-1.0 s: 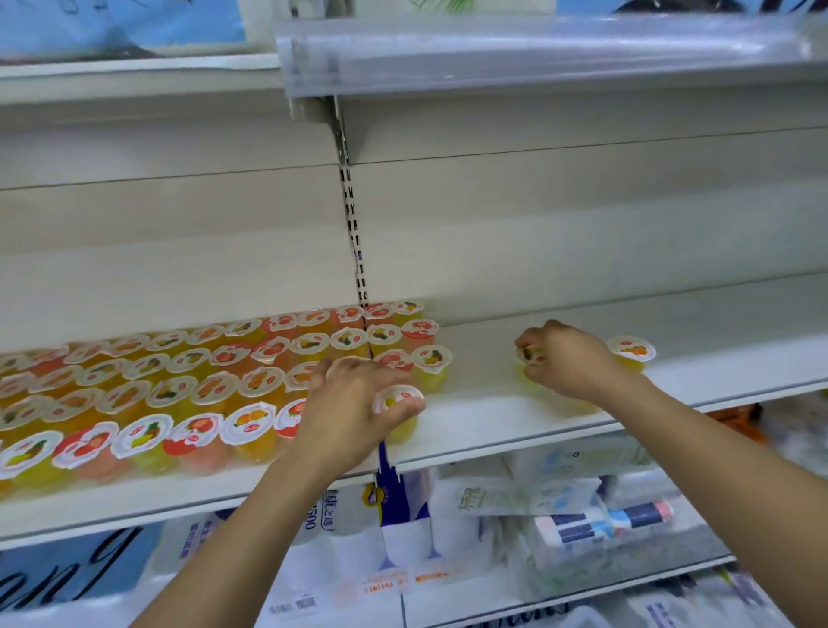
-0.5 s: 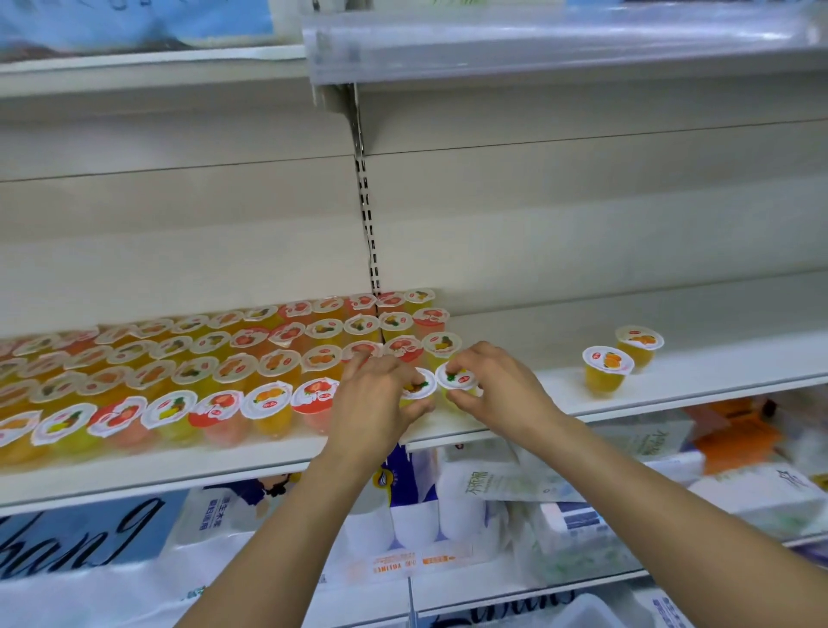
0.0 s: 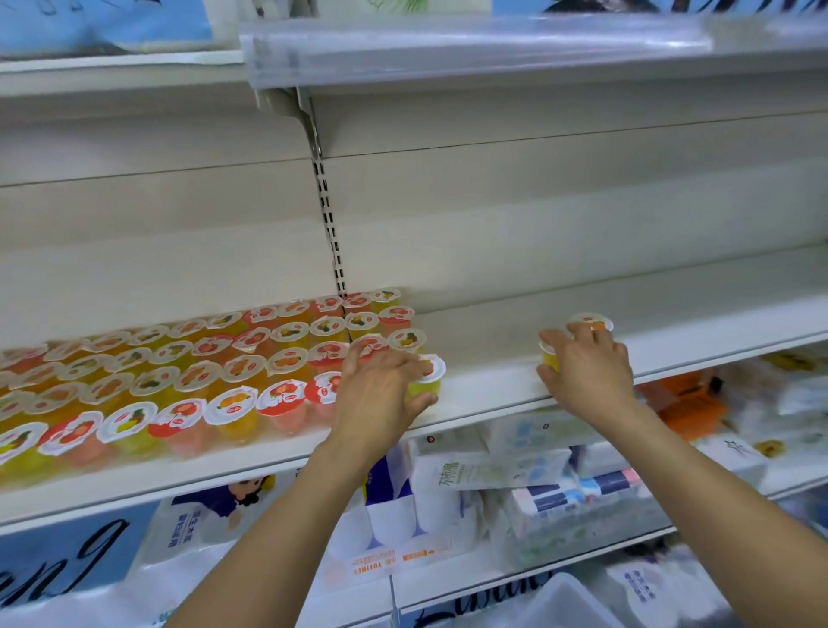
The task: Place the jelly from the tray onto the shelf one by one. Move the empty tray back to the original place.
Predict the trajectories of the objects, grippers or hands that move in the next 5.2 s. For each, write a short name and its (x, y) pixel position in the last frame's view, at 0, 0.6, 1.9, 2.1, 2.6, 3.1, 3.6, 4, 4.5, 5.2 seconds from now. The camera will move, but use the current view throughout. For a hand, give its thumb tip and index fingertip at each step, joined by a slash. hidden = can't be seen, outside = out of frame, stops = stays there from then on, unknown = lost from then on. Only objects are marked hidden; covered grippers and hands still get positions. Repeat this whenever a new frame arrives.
yellow jelly cup with orange-print lid: (554, 352) (465, 372) (465, 370) (466, 369) (464, 367) (461, 368) (461, 368) (461, 368) hidden hidden
yellow jelly cup with orange-print lid: (591, 328) (591, 328) (444, 340) (444, 340) (444, 340) (444, 340) (444, 340) (444, 340) hidden hidden
white plastic tray: (567, 606) (567, 606) (567, 606) (567, 606) (567, 606) (567, 606) (567, 606) (567, 606) outside outside
left hand: (438, 383)/(433, 355) (431, 377)/(430, 367) (445, 377)/(436, 354) (443, 384)/(436, 355) (442, 381)/(435, 354) (448, 393)/(439, 340) (468, 533)/(486, 492) outside/(499, 613) outside outside
right hand: (545, 364)/(546, 334) (455, 383)/(448, 365) (442, 318)/(435, 309) (452, 375)/(446, 329) (450, 377)/(451, 352) (462, 379)/(464, 342) (521, 532)/(530, 503) outside outside outside

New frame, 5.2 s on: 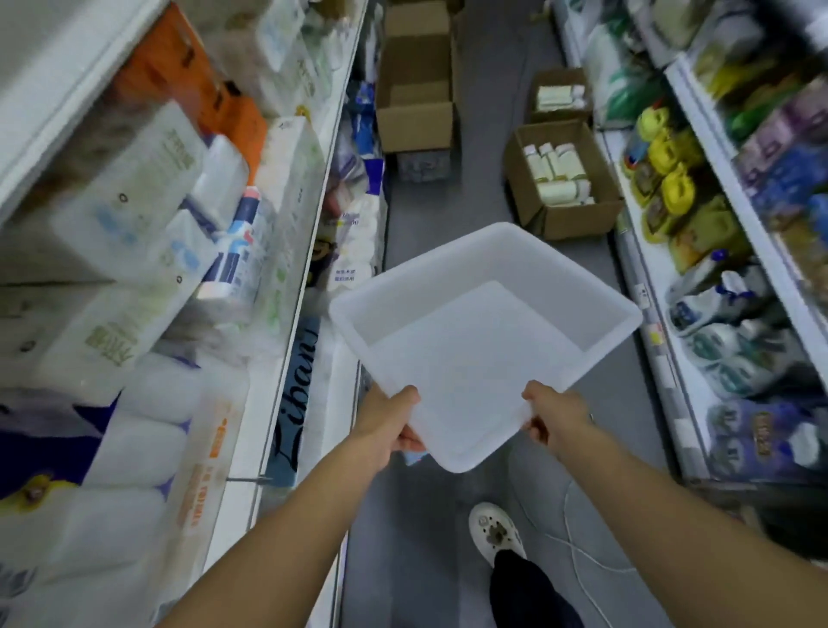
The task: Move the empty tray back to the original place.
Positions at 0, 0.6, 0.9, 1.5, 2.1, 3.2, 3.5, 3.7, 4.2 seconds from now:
left hand: (415, 396)/(415, 388) outside outside unknown
right hand: (522, 396)/(528, 406) outside outside unknown

